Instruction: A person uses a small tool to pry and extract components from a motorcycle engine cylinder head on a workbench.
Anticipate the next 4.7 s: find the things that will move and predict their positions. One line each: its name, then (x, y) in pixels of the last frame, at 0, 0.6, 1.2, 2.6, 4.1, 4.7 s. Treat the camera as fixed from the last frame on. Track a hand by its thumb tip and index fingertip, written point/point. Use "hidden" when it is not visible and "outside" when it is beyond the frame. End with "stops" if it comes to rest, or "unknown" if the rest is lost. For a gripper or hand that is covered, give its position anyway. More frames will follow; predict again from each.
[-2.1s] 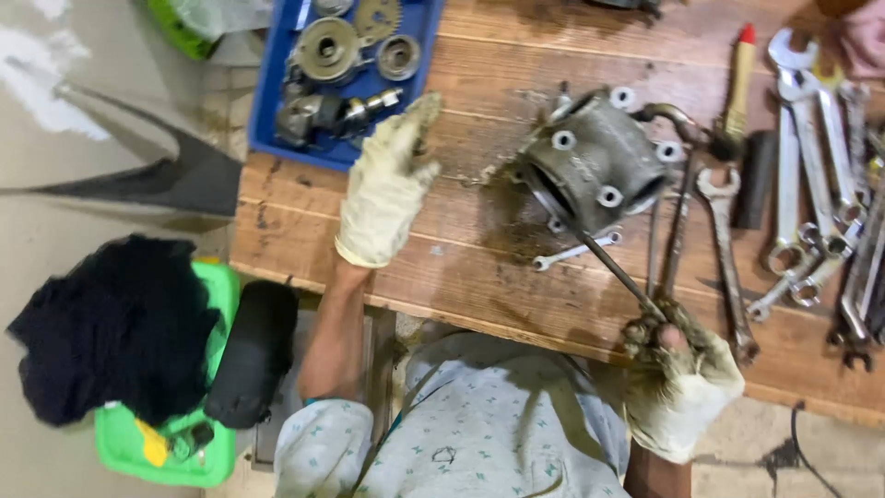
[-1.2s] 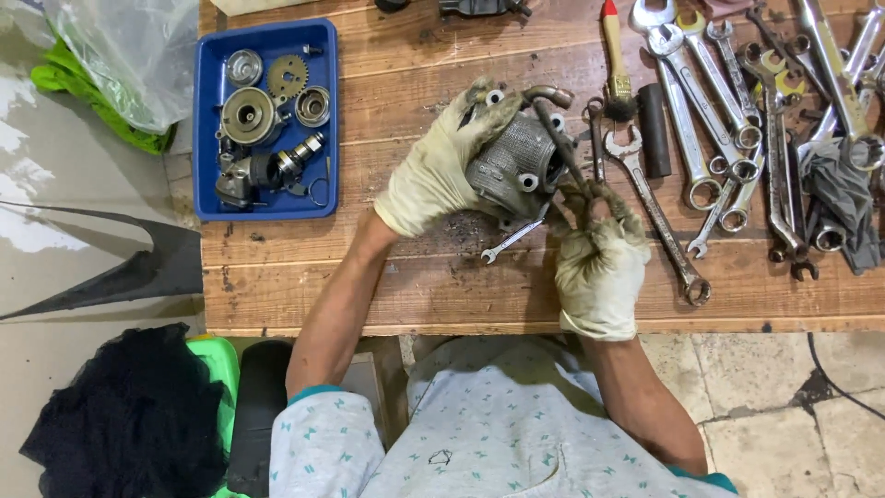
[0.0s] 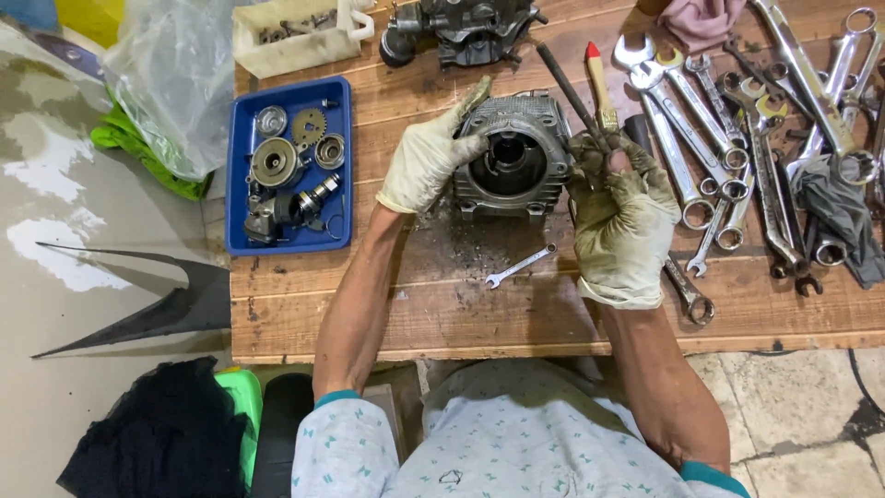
grey metal cylinder head: (512, 155) (510, 153) (515, 149) (494, 194) (492, 199) (510, 185)
long steel rod: (573, 98) (578, 94) (587, 90) (552, 207) (586, 191) (606, 219)
left hand: (491, 138)/(478, 77) (491, 133)/(480, 78) (491, 127)/(481, 76) (490, 268)/(488, 246) (495, 262)/(493, 246) (476, 244)/(477, 139)
right hand: (617, 156)/(618, 139) (622, 155)/(620, 139) (624, 147)/(622, 134) (550, 206)/(547, 208) (551, 201)/(555, 198) (606, 255)/(623, 249)

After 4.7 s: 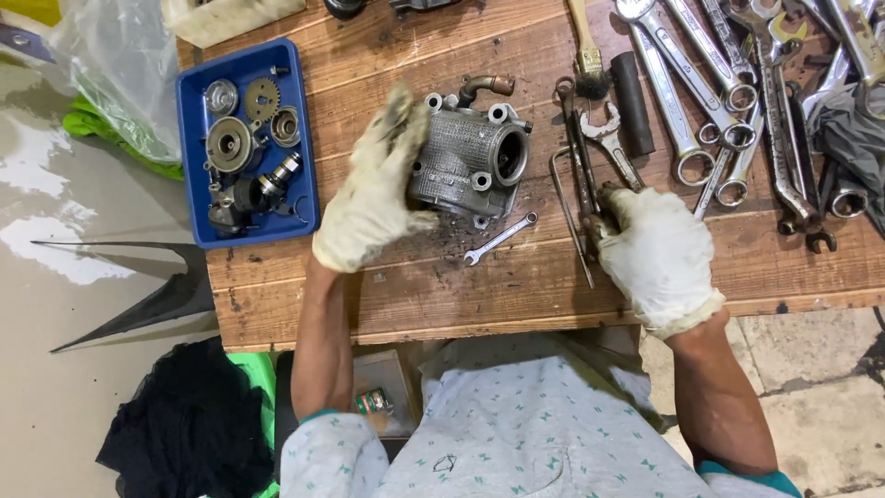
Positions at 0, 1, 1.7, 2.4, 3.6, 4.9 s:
grey metal cylinder head: (466, 159) (484, 150) (495, 143) (496, 143) (468, 110) (496, 120)
long steel rod: (590, 180) (574, 189) (574, 190) (578, 186) (597, 196) (517, 215)
left hand: (433, 231)/(423, 107) (495, 210)/(460, 96) (488, 214)/(469, 90) (483, 195)/(467, 104) (445, 113)/(423, 44) (501, 177)/(460, 80)
right hand: (590, 221)/(611, 212) (567, 228)/(580, 211) (573, 242)/(575, 196) (572, 228)/(587, 210) (616, 272)/(611, 258) (540, 239)/(550, 220)

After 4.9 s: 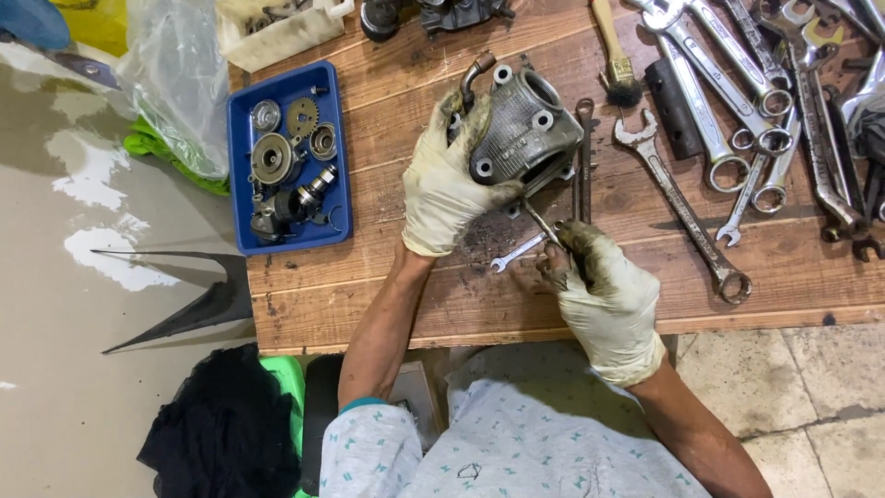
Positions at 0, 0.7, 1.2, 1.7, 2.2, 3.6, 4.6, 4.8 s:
left hand: (524, 186)/(484, 94) (509, 248)/(498, 227) (555, 226)/(554, 219) (555, 228)/(554, 221) (557, 224)/(554, 218) (556, 223)/(550, 218) (548, 223)/(546, 220) (546, 223)/(544, 220)
right hand: (562, 245)/(572, 226) (562, 248)/(571, 248) (551, 253)/(578, 240) (553, 256)/(579, 248) (559, 250)/(563, 251) stops

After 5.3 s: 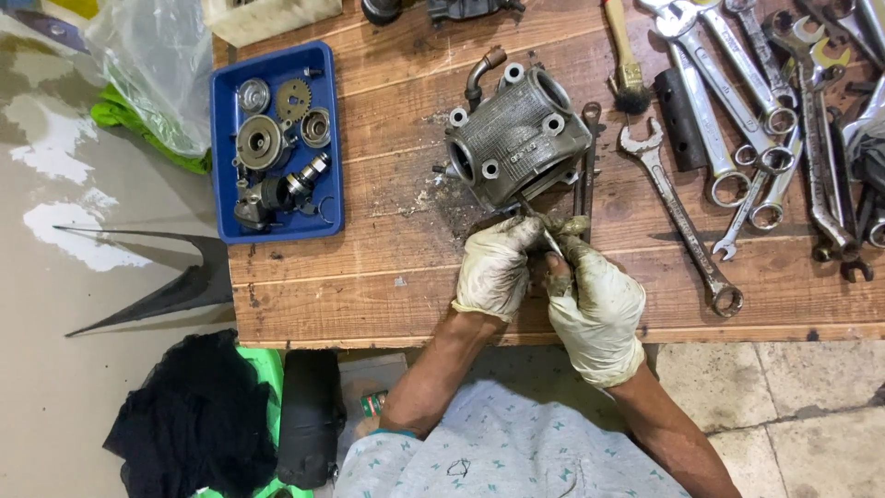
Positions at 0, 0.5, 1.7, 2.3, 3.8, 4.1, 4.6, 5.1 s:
grey metal cylinder head: (519, 137) (519, 137) (519, 137) (499, 138) (493, 122) (487, 136) stops
long steel rod: (542, 228) (541, 230) (460, 229) (443, 215) (423, 168) (426, 172) (410, 173) (413, 174)
small silver combination wrench: hidden hidden (512, 247) (515, 150) hidden hidden hidden (376, 193)
left hand: (540, 224)/(538, 223) (536, 227)/(536, 227) (485, 255)/(489, 257) (444, 250)/(450, 239) (405, 189)/(403, 187) (410, 208)/(407, 206) (389, 209)/(386, 200) (391, 198)/(387, 180)
right hand: (550, 250)/(557, 243) (551, 252)/(556, 245) (558, 243)/(537, 232) (556, 127)/(525, 127) (425, 182)/(410, 181) (417, 215)/(417, 212) (385, 217)/(388, 207) (460, 232)/(471, 184)

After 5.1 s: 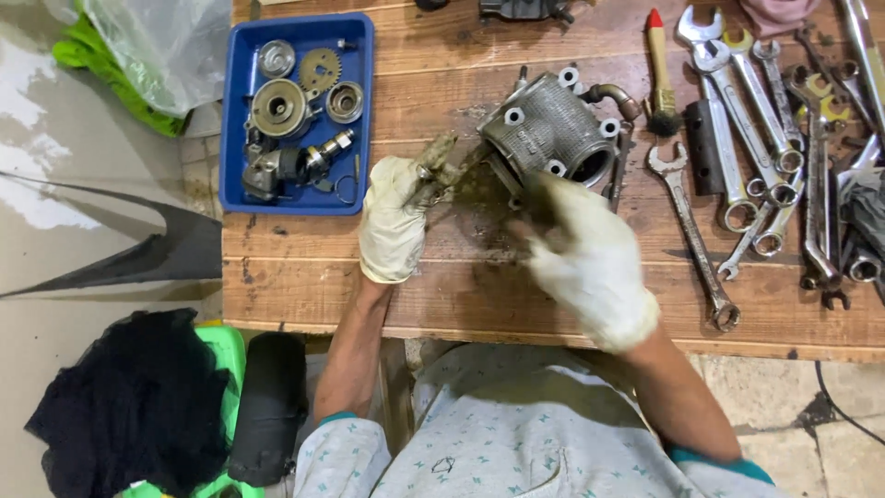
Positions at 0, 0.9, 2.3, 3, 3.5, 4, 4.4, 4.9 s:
long steel rod: (467, 163) (470, 164) (461, 167) (462, 168) (457, 172) (459, 172) (458, 176) (456, 181)
small silver combination wrench: (426, 177) (411, 175) (415, 178) (412, 181) (416, 190) (412, 194) stops
dark rusty ring wrench: (619, 173) (628, 204) (540, 200) (472, 221) (475, 221) (481, 223) (507, 206) (652, 196)
left hand: (441, 185)/(438, 166) (432, 173)/(429, 157) (427, 174)/(422, 158) (427, 179)/(417, 164) (426, 185)/(419, 169) (423, 187)/(417, 174) (422, 191)/(418, 177) (419, 198)/(416, 182)
right hand: (512, 227)/(529, 181) (614, 247)/(633, 243) (546, 239)/(551, 205) (493, 270)/(485, 240) (494, 268)/(486, 238) (500, 263)/(483, 232) (527, 253)/(525, 226) (672, 239)/(672, 221)

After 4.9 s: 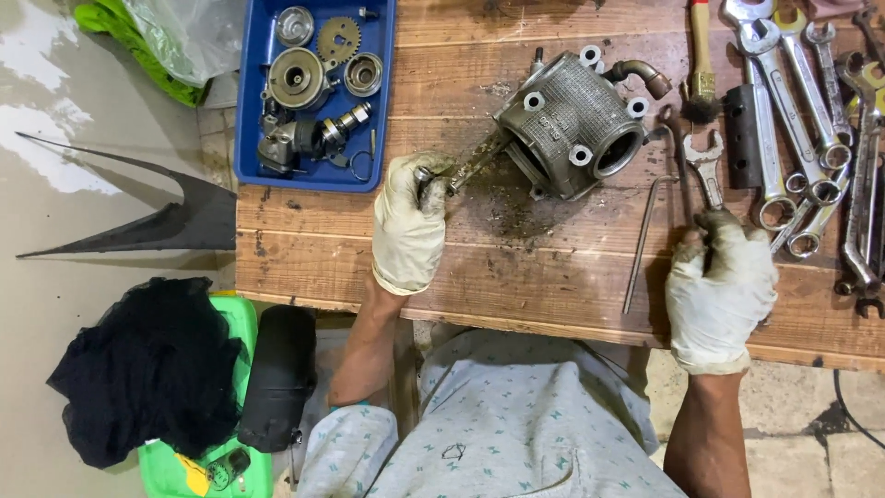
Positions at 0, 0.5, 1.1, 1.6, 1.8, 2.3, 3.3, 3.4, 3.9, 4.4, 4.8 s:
grey metal cylinder head: (571, 126) (571, 126) (571, 126) (574, 123) (557, 111) stops
long steel rod: (476, 162) (481, 162) (477, 161) (485, 169) (526, 208) (567, 205) (553, 195) (553, 197) (570, 213) (588, 246) (566, 255)
small silver combination wrench: (423, 177) (486, 266) (703, 205) (692, 209) stops
left hand: (437, 178)/(434, 161) (505, 263)/(505, 244) (460, 187)/(455, 160) (472, 197)/(472, 197) (464, 252)/(483, 240) (507, 226)/(520, 215) (524, 167)/(490, 106) (524, 167)/(490, 105) (527, 162)/(495, 99) (533, 204)/(542, 191) (525, 209)/(533, 210)
right hand: (701, 233)/(702, 215) (520, 268)/(531, 232) (691, 239)/(708, 214) (586, 184)/(632, 123) (588, 143)/(623, 67) (603, 216)/(610, 184) (569, 239)/(564, 248) (570, 242)/(563, 250) (593, 264)/(588, 263) (618, 315)/(616, 309) (605, 314)/(609, 299)

